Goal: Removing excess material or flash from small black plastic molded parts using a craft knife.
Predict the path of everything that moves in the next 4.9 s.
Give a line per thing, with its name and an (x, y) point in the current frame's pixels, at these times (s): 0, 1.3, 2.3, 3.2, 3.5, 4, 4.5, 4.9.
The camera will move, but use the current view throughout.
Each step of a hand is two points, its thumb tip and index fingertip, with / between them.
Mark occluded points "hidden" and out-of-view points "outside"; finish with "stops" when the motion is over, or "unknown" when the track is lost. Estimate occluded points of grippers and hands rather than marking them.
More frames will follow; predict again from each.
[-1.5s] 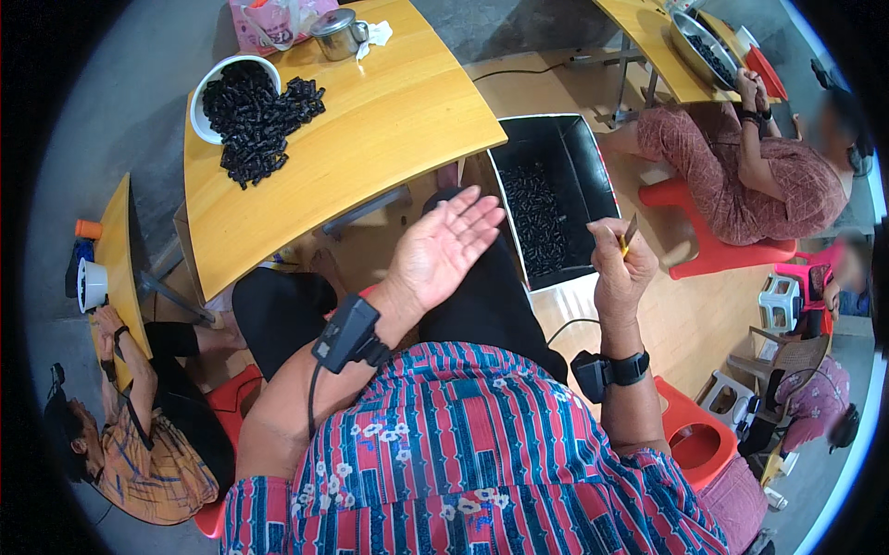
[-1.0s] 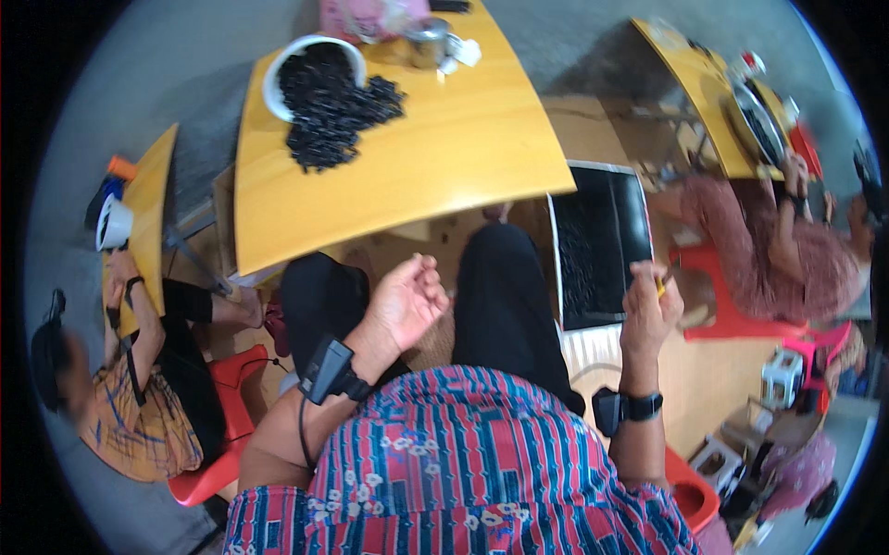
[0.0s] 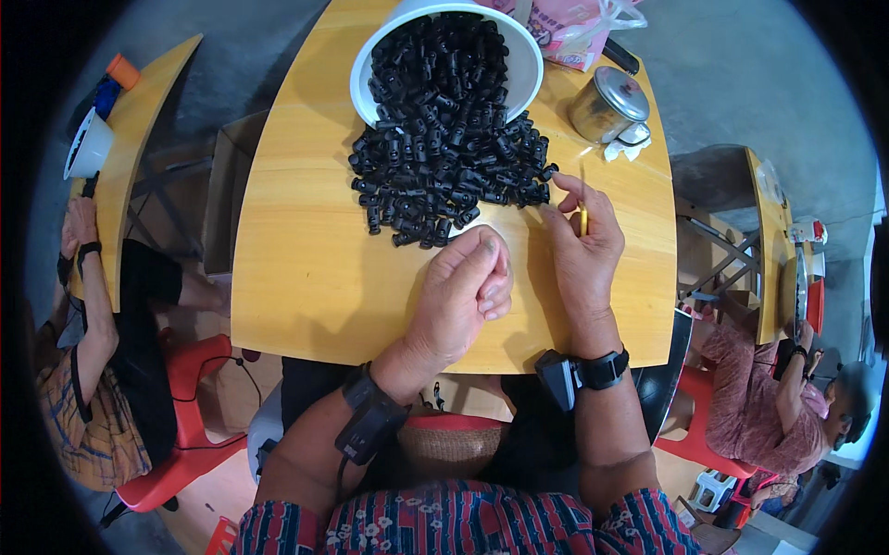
yellow-handled craft knife: (583, 208) (546, 203) (544, 217) (547, 219) (547, 219) (546, 221) (547, 223) (537, 231)
small black plastic molded part: (533, 196) (523, 202) (514, 234) (510, 233) (510, 233) (508, 234) (497, 238) (498, 238)
left hand: (486, 236)/(496, 269) (495, 241)/(501, 274) (502, 247)/(501, 241) (501, 241)/(504, 234) (503, 241)/(506, 235) (499, 243)/(504, 234) (483, 229)/(502, 239) (482, 222)/(508, 240)
right hand: (552, 211)/(562, 184) (523, 214)/(534, 198) (524, 236)/(516, 231) (522, 241)/(507, 215) (523, 238)/(508, 209) (521, 237)/(507, 210) (508, 249)/(506, 209) (492, 262)/(496, 216)

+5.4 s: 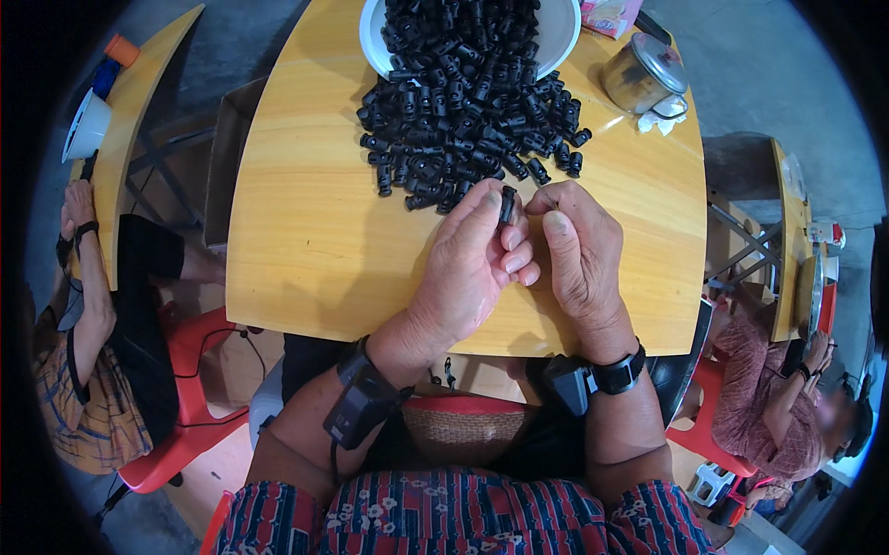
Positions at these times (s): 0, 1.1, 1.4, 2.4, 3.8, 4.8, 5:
yellow-handled craft knife: hidden (518, 219) (518, 218) (511, 214) (538, 198) (534, 246) (540, 243)
left hand: (489, 187)/(508, 214) (488, 199)/(510, 202) (488, 197)/(511, 194) (485, 201)/(512, 184) (488, 183)/(508, 204) (473, 187)/(508, 186) (485, 184)/(502, 207)
right hand: (543, 215)/(537, 207) (505, 234)/(531, 226) (505, 229)/(531, 229) (508, 221)/(527, 229) (529, 215)/(532, 229) (502, 246)/(511, 193) (511, 239)/(519, 193)

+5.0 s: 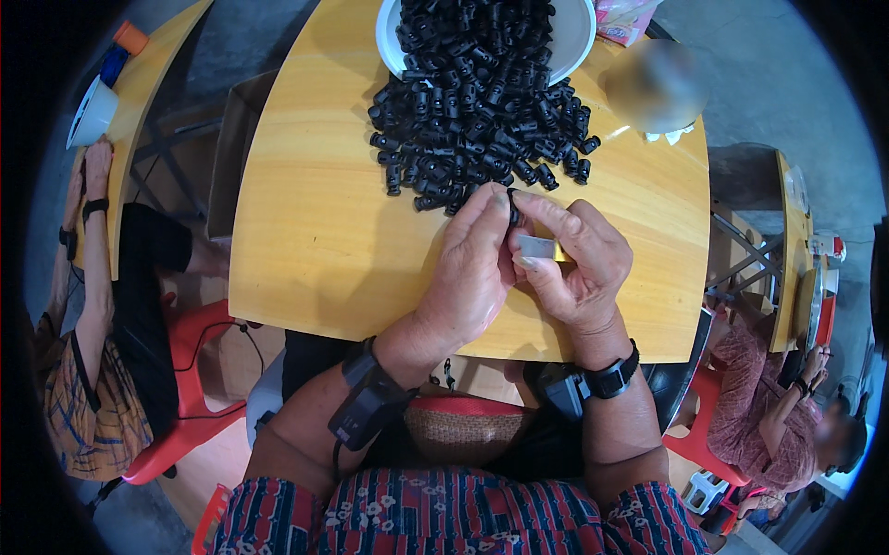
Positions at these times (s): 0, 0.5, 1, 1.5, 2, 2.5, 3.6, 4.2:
yellow-handled craft knife: (547, 250) (571, 191) (582, 189) (581, 190) (583, 189) (604, 198) (601, 201) (601, 223)
small black plastic molded part: (514, 208) (523, 212) (530, 225) hidden hidden hidden hidden hidden
small black plastic molded part: (546, 176) (546, 176) (550, 183) (546, 183) (553, 185) (545, 209) (538, 215) (529, 212)
left hand: (494, 189)/(510, 212) (508, 200)/(522, 213) (520, 203)/(533, 207) (511, 201)/(526, 215) (517, 207)/(530, 216) (530, 210)/(551, 188) (519, 204)/(530, 208) (513, 196)/(528, 207)
right hand: (518, 245)/(528, 200) (558, 192)/(568, 182) (558, 200)/(574, 191) (563, 197)/(572, 188) (557, 200)/(576, 192) (552, 224)/(552, 212) (550, 226)/(547, 218) (530, 233)/(536, 203)

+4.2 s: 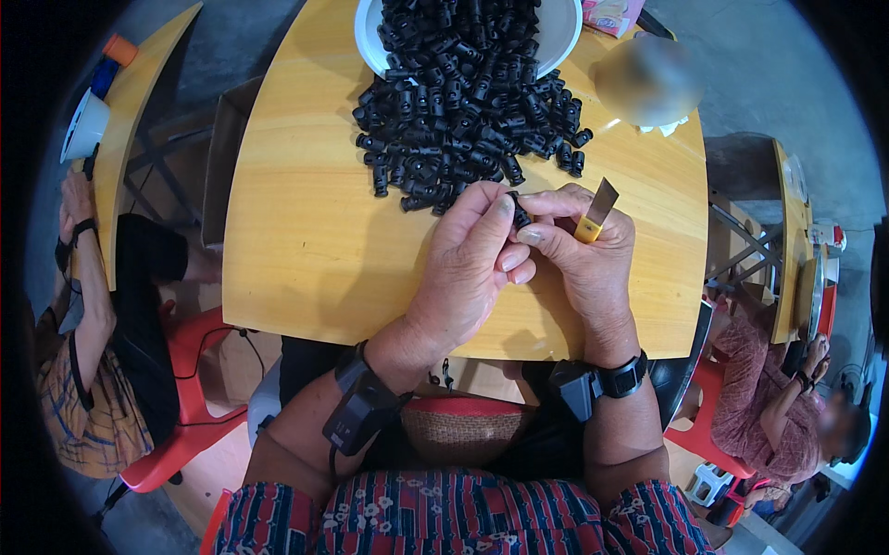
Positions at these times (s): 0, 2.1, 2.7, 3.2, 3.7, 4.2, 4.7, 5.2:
yellow-handled craft knife: (593, 219) (516, 227) (516, 230) (515, 231) (515, 231) (514, 232) (512, 228) (515, 221)
left hand: (502, 194)/(518, 205) (496, 204)/(507, 227) stops
right hand: (521, 231)/(526, 200) (508, 238)/(529, 235) stops

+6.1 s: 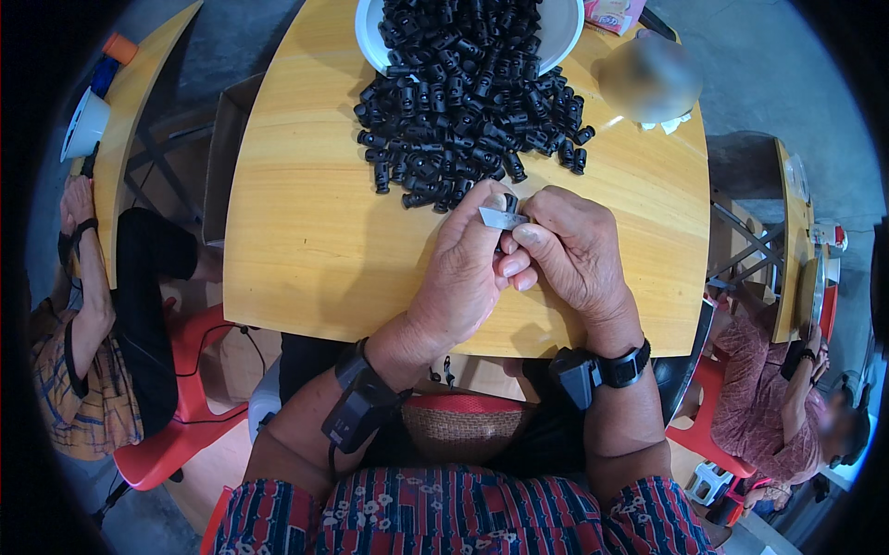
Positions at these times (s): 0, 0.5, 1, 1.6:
yellow-handled craft knife: (515, 222) (516, 224) (552, 188) (515, 224)
right hand: (513, 233)/(530, 232) (515, 235)/(531, 233) (547, 203)/(545, 220) (515, 232)/(532, 233)

